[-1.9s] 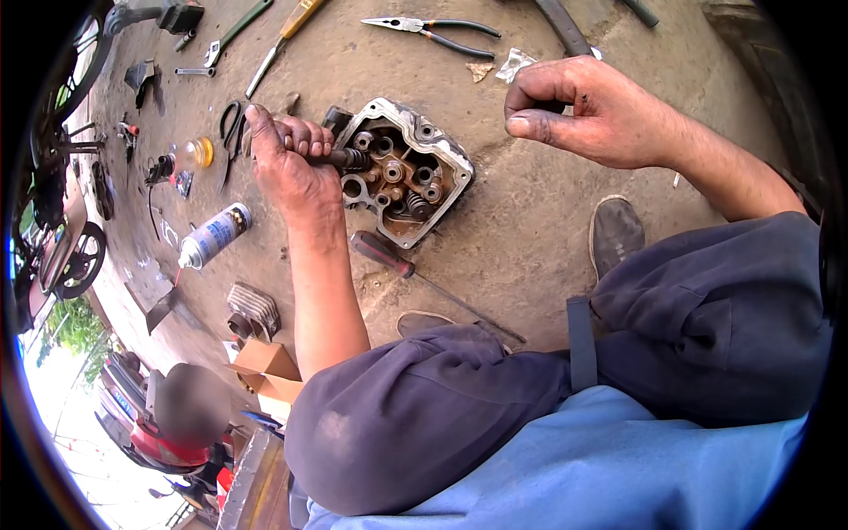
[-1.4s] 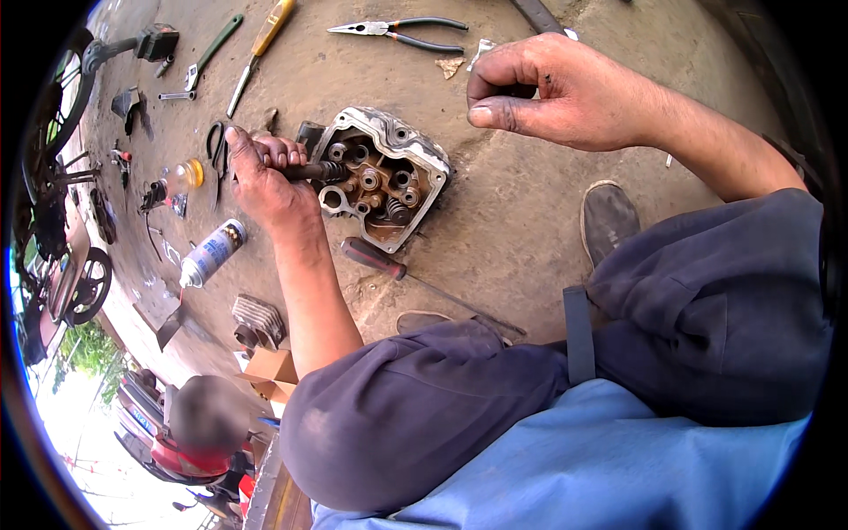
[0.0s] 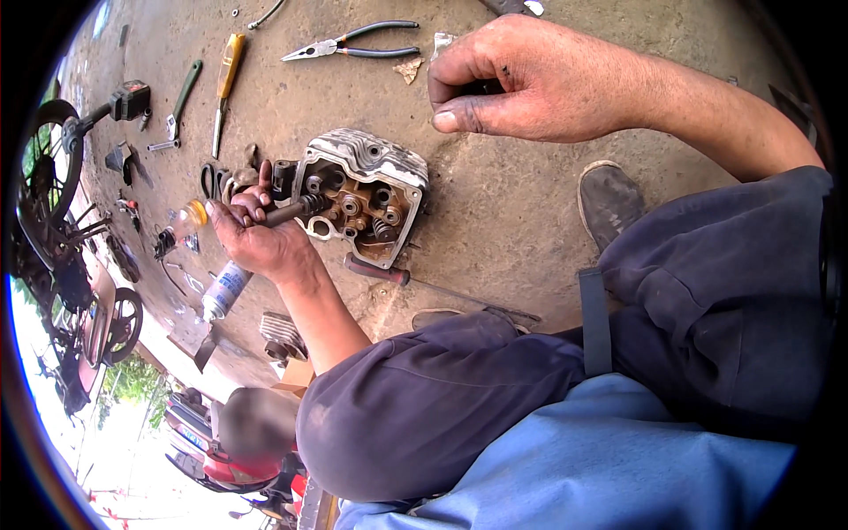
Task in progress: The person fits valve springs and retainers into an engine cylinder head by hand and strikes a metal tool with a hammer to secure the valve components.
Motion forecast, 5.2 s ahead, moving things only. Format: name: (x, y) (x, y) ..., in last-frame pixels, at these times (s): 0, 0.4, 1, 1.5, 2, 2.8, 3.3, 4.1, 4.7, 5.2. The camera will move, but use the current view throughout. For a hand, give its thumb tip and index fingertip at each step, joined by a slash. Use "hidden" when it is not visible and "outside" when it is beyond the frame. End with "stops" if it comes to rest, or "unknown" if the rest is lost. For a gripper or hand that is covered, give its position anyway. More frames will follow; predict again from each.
thick steel valve driver tool: (276, 216) (276, 217) (283, 208) (264, 216) (272, 211) (286, 204) (288, 197) (293, 187) (281, 217) (276, 218)
heavy dark-handled sledge hammer: (506, 7) (506, 7) (506, 7) (506, 7) (506, 7) outside (161, 275) (130, 246) outside outside
smooth dark metal tube: (481, 87) (485, 91) (489, 82) hidden hidden (300, 232) stops
left hand: (207, 209)/(242, 217) (207, 209)/(242, 218) (221, 198)/(258, 210) (252, 186)/(277, 182) (373, 157)/(347, 131) (277, 168)/(292, 173) (289, 171)/(293, 180) (272, 169)/(289, 163) (248, 201)/(270, 208) (242, 201)/(266, 211)
right hand: (448, 127)/(471, 112) (449, 128)/(475, 113) (452, 120)/(476, 106) (202, 221)/(205, 183) (240, 273)/(271, 234) outside (222, 274)/(191, 230) (168, 211)/(183, 154) outside (307, 16)/outside

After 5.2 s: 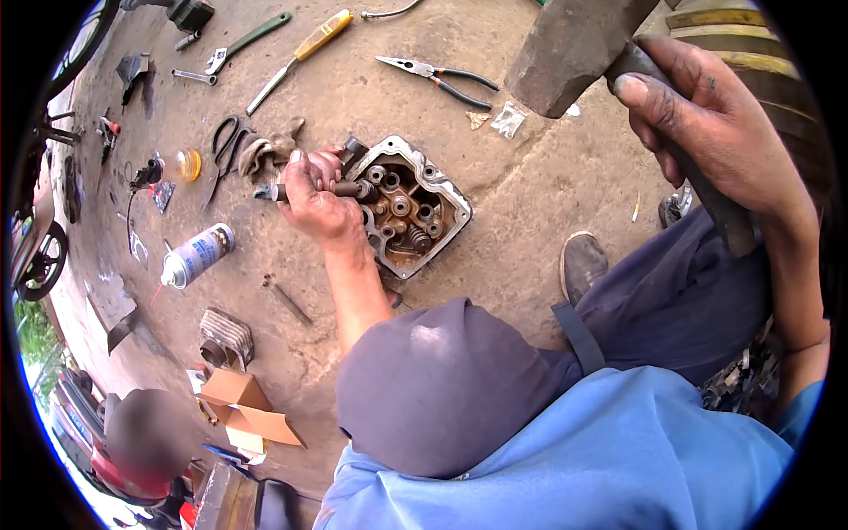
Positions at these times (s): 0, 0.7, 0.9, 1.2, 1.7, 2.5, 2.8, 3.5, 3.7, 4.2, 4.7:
thick steel valve driver tool: (318, 191) (318, 185) (320, 186) (318, 187) (281, 237) (295, 314) (291, 323) (298, 321) (303, 312) (343, 284) (353, 281)
heavy dark-handled sledge hammer: (620, 73) (534, 94) (434, 150) stops
left hand: (290, 158)/(311, 180) (306, 148)/(327, 174) (307, 150)/(330, 177) (306, 151)/(332, 174) (256, 209)/(287, 224) (278, 289)/(301, 303) (274, 300)/(297, 314) (285, 297)/(305, 306) (294, 286)/(314, 301) (361, 266)/(363, 258) (370, 261)/(379, 250)
right hand: (612, 82)/(607, 86) (536, 71)/(549, 63) (438, 126)/(420, 114) (383, 189)/(363, 175) (380, 188)/(370, 176) (372, 187)/(380, 160) (374, 176)/(386, 154) (369, 140)/(379, 132) (352, 161)/(356, 151) (368, 270)/(367, 257) (381, 263)/(375, 250)

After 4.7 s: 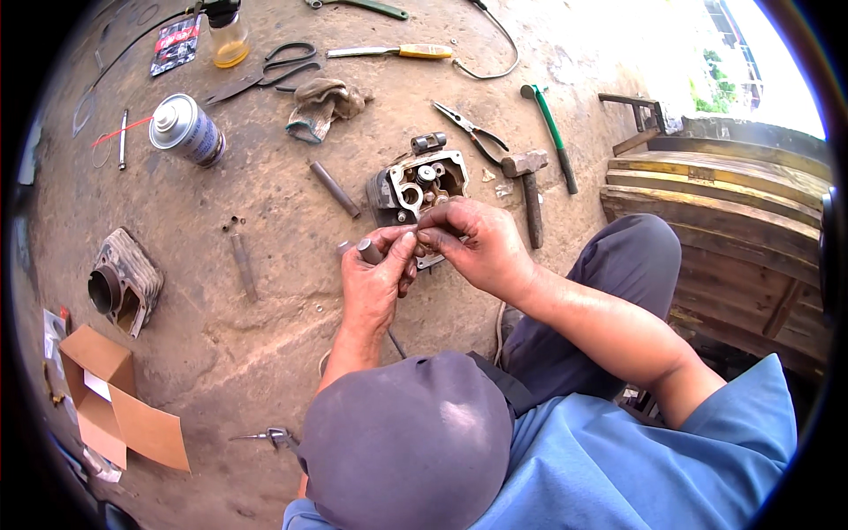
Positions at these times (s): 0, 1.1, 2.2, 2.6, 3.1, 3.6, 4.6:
thick steel valve driver tool: (371, 252) (358, 247) (347, 252) (346, 251) (345, 249) (344, 255) (318, 277)
left hand: (410, 234)/(415, 230) (388, 227)/(393, 222) (376, 234)/(381, 228) (376, 231)/(381, 227) (374, 229)/(379, 225) (371, 235)/(377, 231) (341, 255)/(345, 250)
right hand: (429, 237)/(426, 224) (435, 170)/(431, 162) (445, 177)/(431, 167) (445, 177)/(432, 160) (445, 186)/(433, 169) (443, 183)/(432, 167) (471, 134)/(468, 128)

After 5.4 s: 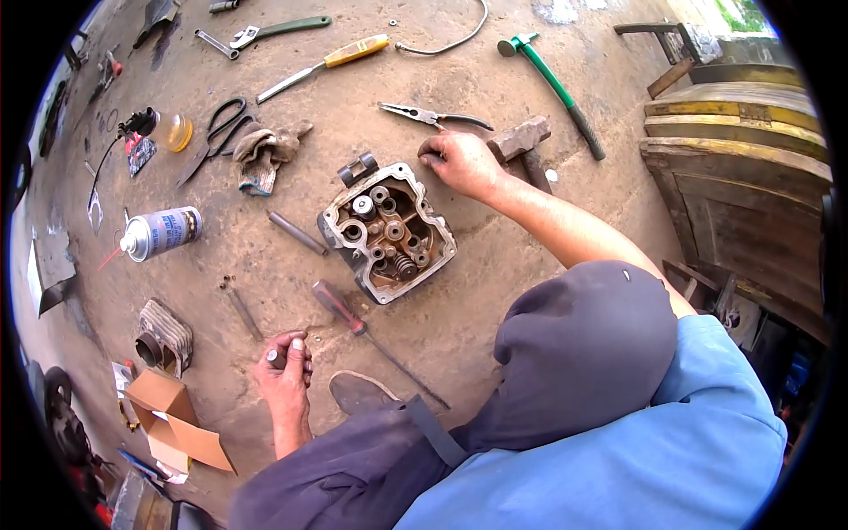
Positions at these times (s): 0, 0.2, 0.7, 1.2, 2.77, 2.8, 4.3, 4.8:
thick steel valve driver tool: (277, 358) (282, 353) (271, 357) (221, 348) (242, 355) stops
slim steel valve driver tool: (245, 313) (245, 313) (245, 313) (245, 313) (346, 159) (339, 160) (290, 208) (278, 334)
heavy dark-handled sledge hammer: (526, 147) (526, 147) (526, 147) (530, 153) (520, 180) (505, 176) (530, 129) (489, 173)
left hand: (296, 338)/(300, 335) (302, 333)/(306, 329) (284, 333)/(293, 331) (228, 330)/(229, 336) (367, 118)/(372, 154) (364, 124)/(370, 159) (265, 161)/(276, 194) (286, 320)/(284, 328)
right hand: (427, 159)/(428, 153) (428, 172)/(427, 166) (445, 162)/(437, 153) (523, 158)/(535, 152) (500, 200)/(505, 175) (489, 195)/(498, 170) (535, 146)/(544, 126) (446, 169)/(434, 158)

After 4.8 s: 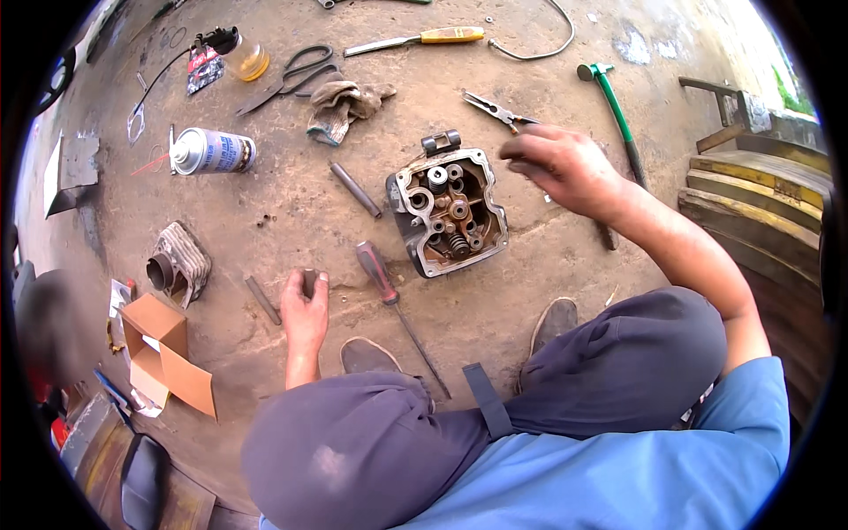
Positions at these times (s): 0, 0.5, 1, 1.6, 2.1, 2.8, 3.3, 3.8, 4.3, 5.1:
slim steel valve driver tool: (310, 282) (328, 315) (327, 313) (326, 313) (325, 313) (325, 314) (321, 316) (314, 316) (317, 316) (305, 292)
left hand: (321, 271)/(316, 278) (337, 311)/(325, 307) (337, 310)/(327, 307) (336, 310)/(325, 306) (335, 310)/(324, 307) (336, 310)/(324, 307) (330, 311)/(321, 313) (325, 312)/(315, 313) (329, 310)/(318, 313) (316, 290)/(303, 283)
right hand: (527, 166)/(519, 153) (458, 175)/(451, 163) (455, 171)/(453, 161) (463, 176)/(448, 160) (488, 189)/(452, 173) (473, 189)/(454, 173) (501, 105)/(499, 93) (527, 151)/(527, 134) (506, 172)/(505, 165) (496, 147)/(488, 148)

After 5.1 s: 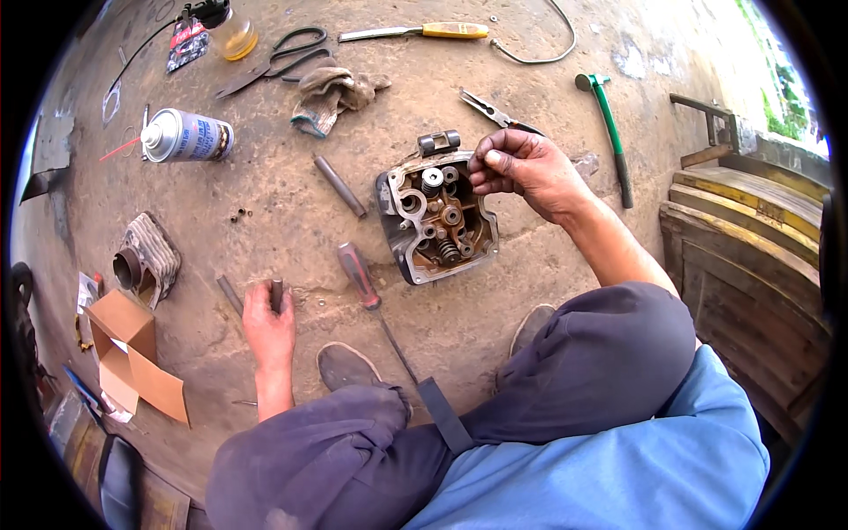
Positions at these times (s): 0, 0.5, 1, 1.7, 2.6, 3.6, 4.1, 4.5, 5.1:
slim steel valve driver tool: (277, 295) (275, 274) stops
left hand: (288, 293)/(275, 286) (285, 273)/(271, 265) stops
right hand: (491, 151)/(481, 151) (463, 174)/(451, 167) (456, 175)/(444, 166) (464, 180)/(440, 166) (451, 176)/(448, 164) (472, 192)/(443, 175) (460, 198)/(437, 171) (460, 192)/(445, 167) (459, 198)/(438, 177)

